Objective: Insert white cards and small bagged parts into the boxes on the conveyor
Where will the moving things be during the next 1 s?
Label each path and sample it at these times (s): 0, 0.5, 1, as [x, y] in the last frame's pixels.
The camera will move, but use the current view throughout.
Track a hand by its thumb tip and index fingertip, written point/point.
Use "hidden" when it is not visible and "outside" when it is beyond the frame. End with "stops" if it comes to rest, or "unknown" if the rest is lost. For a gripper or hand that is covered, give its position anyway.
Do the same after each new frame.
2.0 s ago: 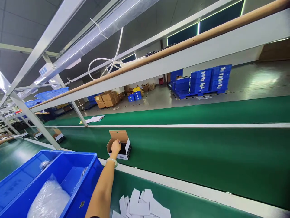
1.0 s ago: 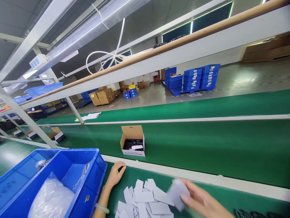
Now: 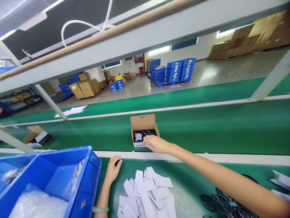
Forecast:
white card: hidden [166, 186] [168, 213]
left hand: [121, 159]/[123, 158] [155, 187]/[158, 172] [184, 216]/[183, 215]
right hand: [149, 146]/[143, 146] [174, 191]/[173, 192] outside/[201, 216]

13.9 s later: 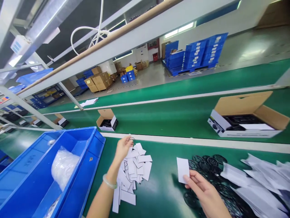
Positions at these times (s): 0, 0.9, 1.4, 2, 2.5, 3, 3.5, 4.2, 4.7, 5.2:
white card: [183, 170] [114, 129] hidden hidden [143, 129] [145, 127] hidden hidden hidden hidden
small white bagged part: hidden hidden hidden [226, 147] [174, 119] [137, 116] [144, 122] [159, 121] stops
white card: hidden hidden hidden hidden hidden hidden hidden [142, 151] [170, 167] [160, 171]
black plastic wheel: hidden hidden hidden hidden hidden hidden hidden [185, 167] [178, 167] [168, 173]
left hand: [135, 142]/[135, 139] [118, 120]/[117, 120] [124, 120]/[123, 119] [130, 121]/[133, 119] [143, 126]/[145, 120] [123, 151]/[125, 147] [134, 150]/[143, 147] [144, 153]/[142, 152] [181, 170]/[180, 168] [171, 171]/[167, 176]

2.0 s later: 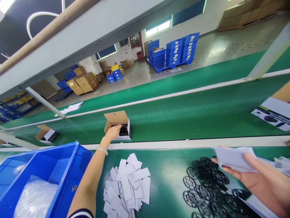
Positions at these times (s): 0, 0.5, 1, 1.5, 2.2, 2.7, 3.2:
small white bagged part: [235, 159] [173, 132] [127, 123] [135, 129] [152, 129] stops
white card: hidden hidden hidden hidden [137, 172] [172, 186] [161, 194]
black plastic wheel: hidden hidden hidden hidden [186, 179] [181, 186] [171, 196]
left hand: [119, 128]/[123, 126] [135, 134]/[136, 126] [114, 171]/[117, 165] [128, 166]/[137, 160] [140, 174]/[137, 174] [186, 191]/[183, 185] [174, 195]/[170, 197]
right hand: [238, 149]/[220, 149] [174, 132]/[169, 126] [128, 123]/[127, 120] [141, 128]/[136, 129] [193, 186]/[181, 176] [189, 186]/[183, 185] [285, 180]/[253, 163]

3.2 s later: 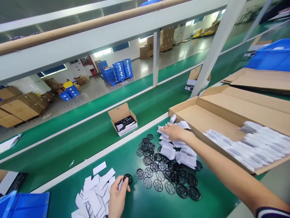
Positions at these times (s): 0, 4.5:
white card: [121, 183] [89, 147]
small white bagged part: [162, 130] [115, 168]
left hand: [128, 176]/[129, 182] [88, 151]/[88, 147]
right hand: [170, 134]/[161, 132] [112, 165]/[110, 163]

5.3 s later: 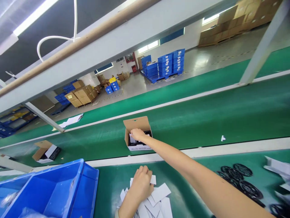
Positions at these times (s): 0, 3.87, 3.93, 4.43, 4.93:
small white bagged part: hidden [266, 216] [265, 216] [244, 207] outside
right hand: [131, 136]/[132, 135] outside/[286, 196] outside/[277, 195] outside/[237, 183] outside

